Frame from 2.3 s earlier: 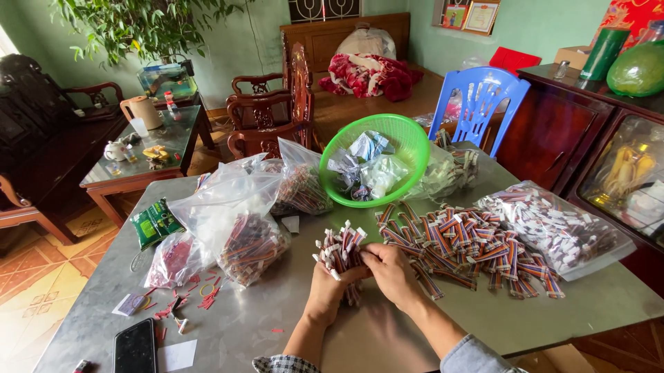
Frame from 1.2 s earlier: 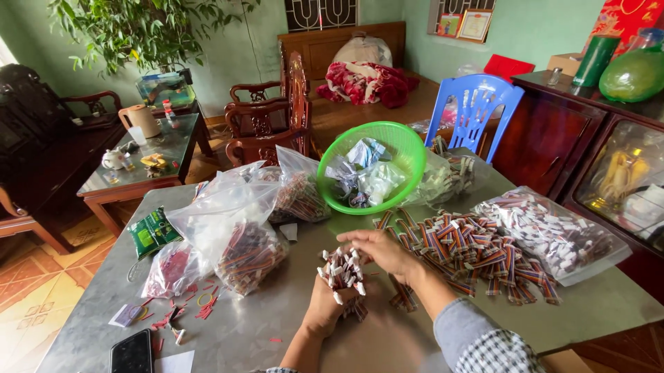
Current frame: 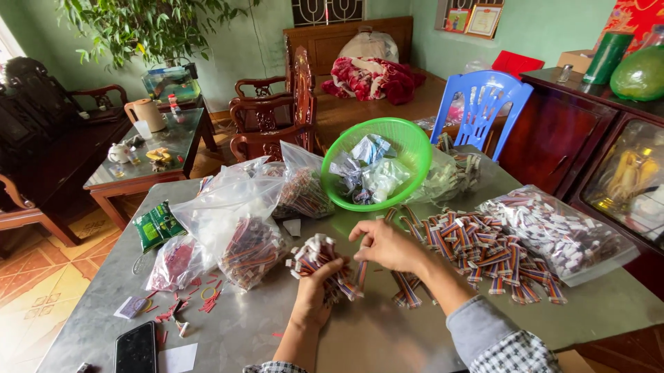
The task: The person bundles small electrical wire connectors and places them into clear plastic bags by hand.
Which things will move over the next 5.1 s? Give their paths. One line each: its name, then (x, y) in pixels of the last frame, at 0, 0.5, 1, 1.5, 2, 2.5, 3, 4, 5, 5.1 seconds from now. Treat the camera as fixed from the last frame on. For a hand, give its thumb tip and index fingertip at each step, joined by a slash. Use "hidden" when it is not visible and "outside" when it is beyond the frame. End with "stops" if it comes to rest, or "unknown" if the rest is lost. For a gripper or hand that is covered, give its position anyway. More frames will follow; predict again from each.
bundle of wire connectors: (324, 265) (344, 279) (346, 281) (345, 284) (344, 286) (348, 302) (341, 281) (352, 292) (364, 310) (369, 312)
clear plastic bag of wire connectors: (246, 241) (246, 241) (246, 241) (246, 241) (246, 241) (246, 241) (246, 241) (246, 241) (250, 246) (265, 246)
left hand: (341, 261)/(343, 254) (366, 287)/(353, 273) (367, 291)/(354, 281) (365, 290)/(364, 269) (364, 295)/(355, 279) (361, 287)/(353, 266) (362, 284)/(349, 277) (358, 308)/(355, 272) (226, 191)/(235, 203) (255, 203)/(256, 216)
right hand: (355, 257)/(351, 244) (357, 268)/(355, 258) (375, 239)/(371, 242) (366, 263)/(365, 268) (337, 277)/(338, 233) (330, 282)/(325, 269) (368, 241)/(359, 235) (348, 324)/(350, 250) (349, 297)/(342, 288) (354, 298)/(345, 285)

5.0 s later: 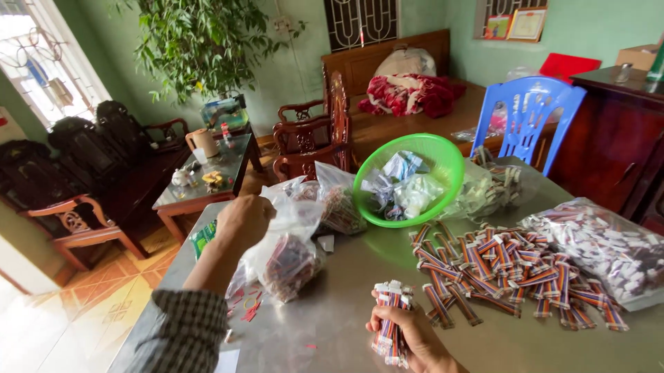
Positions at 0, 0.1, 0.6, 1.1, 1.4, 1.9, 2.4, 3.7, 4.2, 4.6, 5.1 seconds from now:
bundle of wire connectors: (392, 322) (397, 324) (391, 332) (400, 320) (384, 336) (400, 334) hidden hidden hidden hidden hidden
clear plastic bag of wire connectors: (285, 257) (298, 257) (357, 300) (353, 313) (361, 334) (359, 327) (358, 317) (301, 254) (293, 250) stops
left hand: (264, 207)/(273, 218) (289, 217)/(290, 229) (359, 272)/(349, 281) (378, 352)/(387, 308) outside/(442, 344) (382, 346)/(398, 313) (350, 324)/(363, 306) (292, 241)/(245, 220) (427, 305)/(396, 295) (396, 293)/(387, 282) (393, 299)/(385, 292)
right hand: (377, 308)/(371, 299) (382, 309)/(373, 297) (368, 336)/(373, 343) (379, 292)/(385, 309) (411, 350)/(372, 314) (391, 313)/(389, 326) (378, 315)/(389, 328) (428, 305)/(462, 282) (460, 318)/(462, 310) (468, 290)/(479, 294) (460, 303)/(467, 304)

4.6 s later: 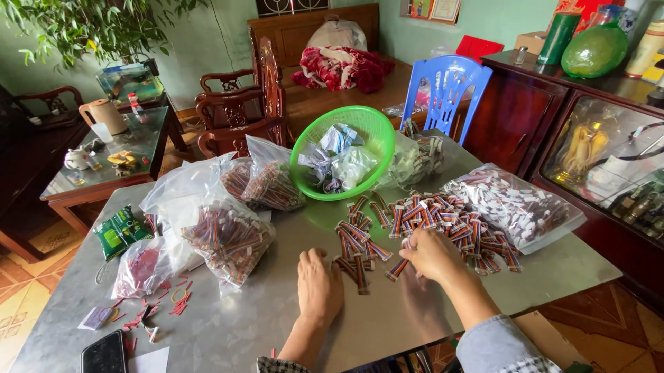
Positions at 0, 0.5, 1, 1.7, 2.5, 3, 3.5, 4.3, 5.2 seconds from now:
bundle of wire connectors: hidden (343, 267) (338, 276) (326, 251) (316, 254) (326, 245) (309, 242) (299, 244) (299, 249)
left hand: (337, 266)/(328, 256) (334, 272)/(326, 267) (334, 275)/(335, 267) (325, 248)/(336, 255) (316, 248)/(325, 253) (339, 237)/(331, 256) (310, 244)/(321, 250) (311, 240)/(312, 246) (311, 240)/(307, 241)
right hand: (402, 255)/(412, 257) (395, 268)/(402, 267) (393, 265)/(399, 266) (345, 251)/(343, 254) (364, 252)/(379, 247) (343, 256)/(346, 254) (357, 224)/(353, 221) (344, 222)/(346, 224) (363, 249)/(370, 242)

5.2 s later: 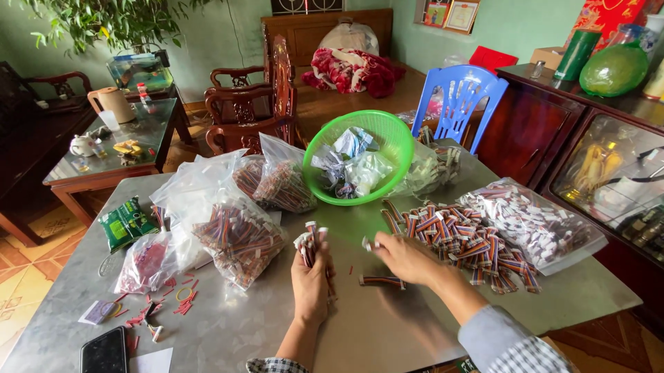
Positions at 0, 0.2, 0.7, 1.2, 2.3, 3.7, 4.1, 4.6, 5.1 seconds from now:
left hand: (327, 246)/(322, 247) (336, 250)/(331, 257) (322, 247)/(321, 259) (320, 243)/(324, 257) (336, 253)/(328, 269) (338, 240)/(331, 242) (316, 242)/(325, 250) (329, 242)/(327, 247) (341, 240)/(337, 239)
right hand: (379, 258)/(385, 252) (382, 270)/(391, 269) (334, 287)/(323, 254) (400, 227)/(429, 200) (390, 258)/(398, 244) (350, 284)/(345, 253) (385, 235)/(384, 240) (372, 222)/(377, 228) (346, 248)/(344, 239)

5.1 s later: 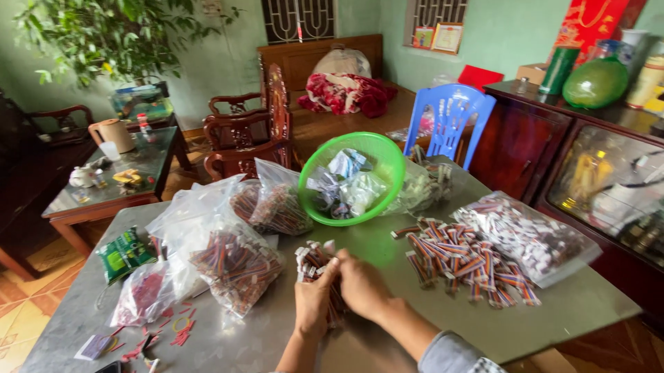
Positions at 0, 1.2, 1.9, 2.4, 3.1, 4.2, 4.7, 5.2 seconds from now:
bundle of wire connectors: (320, 276) (319, 282) (307, 277) (307, 286) (332, 303) (327, 322) (326, 331) (338, 337)
left hand: (337, 261)/(334, 260) (337, 274)/(332, 276) (321, 264)/(321, 264) (333, 279)/(321, 281) (352, 307)/(339, 291) (346, 311)/(346, 299) (356, 338)/(356, 317) (371, 348)/(363, 311)
right hand: (344, 268)/(341, 260) (417, 262)/(413, 258) (325, 273)/(320, 270) (335, 307)/(327, 296) (319, 297)/(309, 251) (358, 310)/(348, 279) (345, 312)/(349, 309) (363, 326)/(354, 268)

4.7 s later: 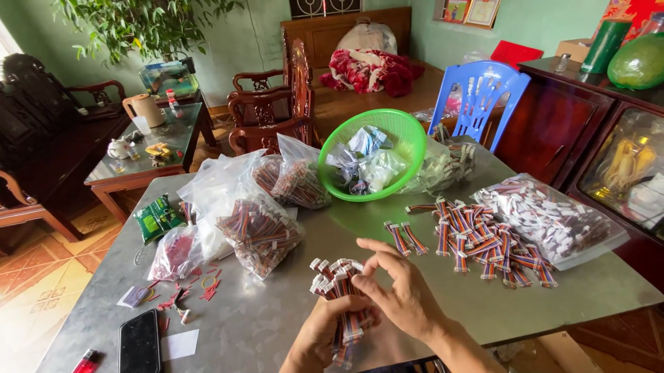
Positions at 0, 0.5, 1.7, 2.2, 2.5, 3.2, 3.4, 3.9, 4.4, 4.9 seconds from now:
clear plastic bag of wire connectors: (256, 226) (256, 226) (256, 226) (256, 226) (256, 226) (256, 226) (263, 228) (330, 264) (330, 288) (340, 292)
bundle of wire connectors: (340, 294) (351, 301) (399, 277) (410, 281) (394, 288) (393, 293) (396, 295) (417, 260) (408, 308) (402, 296)
left hand: (368, 302)/(369, 284) (381, 312)/(375, 279) (382, 311)/(372, 307) (335, 288)/(332, 288) (372, 301)/(375, 296) (219, 181)/(201, 181) (226, 186)/(218, 171) (327, 217)/(315, 229) (388, 285)/(369, 284) (369, 324)/(383, 280)
right hand: (359, 276)/(363, 275) (375, 287)/(369, 238) (387, 255)/(389, 257) (397, 258)/(399, 263) (374, 268)/(387, 272) (375, 293)/(379, 310) (377, 293)/(383, 308) (391, 259)/(375, 240) (376, 299)/(382, 315) (373, 272)/(383, 274)

